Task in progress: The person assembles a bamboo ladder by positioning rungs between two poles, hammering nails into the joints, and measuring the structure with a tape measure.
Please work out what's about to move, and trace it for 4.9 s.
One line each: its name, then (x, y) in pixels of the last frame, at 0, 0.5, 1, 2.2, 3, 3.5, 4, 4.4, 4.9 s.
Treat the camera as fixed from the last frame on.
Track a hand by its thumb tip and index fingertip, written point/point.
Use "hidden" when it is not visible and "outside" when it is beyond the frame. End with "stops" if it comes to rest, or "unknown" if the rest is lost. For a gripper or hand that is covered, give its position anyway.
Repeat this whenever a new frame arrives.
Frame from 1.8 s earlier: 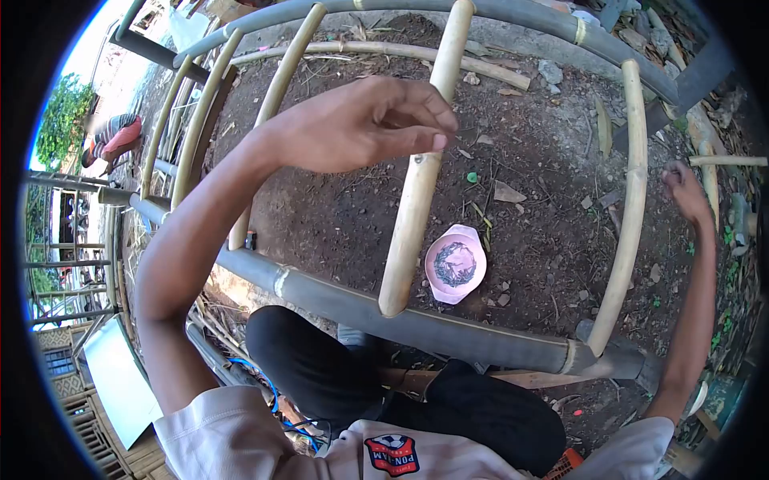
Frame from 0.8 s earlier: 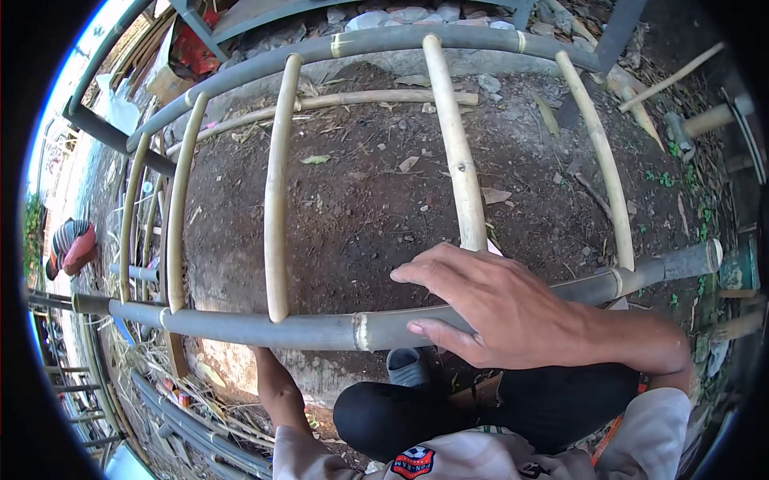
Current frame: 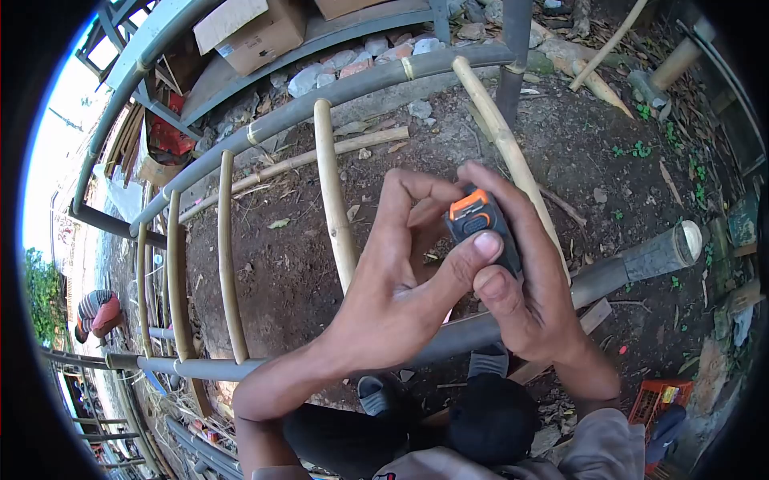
black and orange tape measure: (483, 230) (598, 199) (614, 219) (600, 387) (592, 362) (602, 362) (600, 353) (627, 262) (583, 342)
left hand: (484, 247)/(456, 206) (578, 156)/(586, 155) (607, 144)/(613, 145) (449, 79)/(461, 79) (442, 68)/(442, 71) (442, 66)/(441, 70) (441, 68)/(443, 71) (532, 130)/(535, 141) (484, 123)/(485, 137)
right hand: (472, 285)/(479, 176) (591, 201)/(611, 157) (622, 202)/(609, 173) (585, 380)/(576, 364) (577, 385)/(568, 374) (591, 359)/(574, 363) (577, 361)/(570, 374) (576, 350)/(574, 339) (553, 370)/(555, 357)

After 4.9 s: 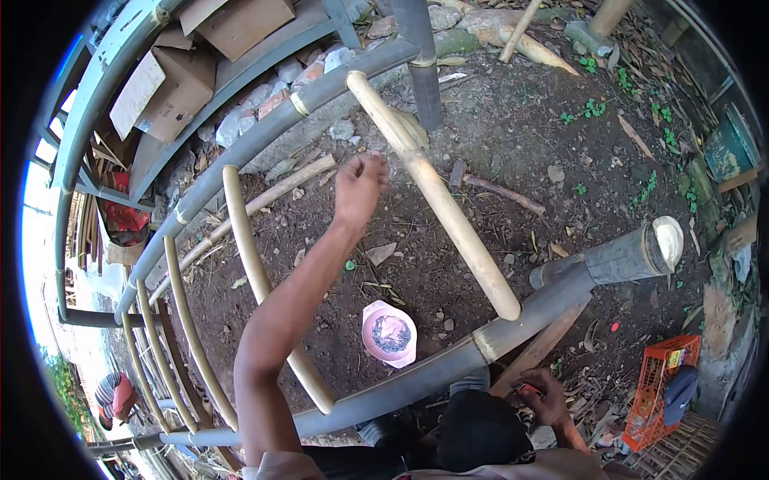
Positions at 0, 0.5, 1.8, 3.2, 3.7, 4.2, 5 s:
black and orange tape measure: (529, 394) hidden hidden (478, 346) stops
left hand: (380, 153)/(388, 167) (478, 240)/(485, 254) (448, 179)/(454, 187) (448, 177)/(454, 181) (447, 179)/(452, 185) (453, 184)/(455, 187) (450, 184)/(456, 190)
right hand: (524, 390)/(526, 374) (478, 345)/(489, 324) (355, 48)/(372, 70) (352, 50)/(376, 68) (354, 52)/(376, 71) stops

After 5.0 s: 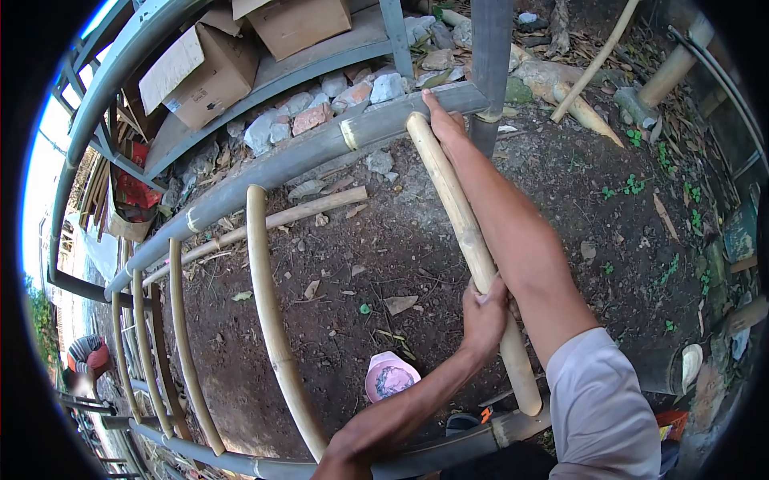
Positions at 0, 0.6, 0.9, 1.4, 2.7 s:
hammer with wooden handle: hidden (521, 251) (530, 180) (504, 116) (487, 96)
left hand: (505, 269)/(508, 275) (508, 269)/(505, 280) (467, 194)/(473, 207) (418, 136)/(448, 160) (422, 137)/(450, 166)
right hand: (423, 90)/(433, 111) (523, 263)/(532, 248) (528, 195)/(536, 175) (484, 152)/(493, 120) (480, 132)/(492, 101)

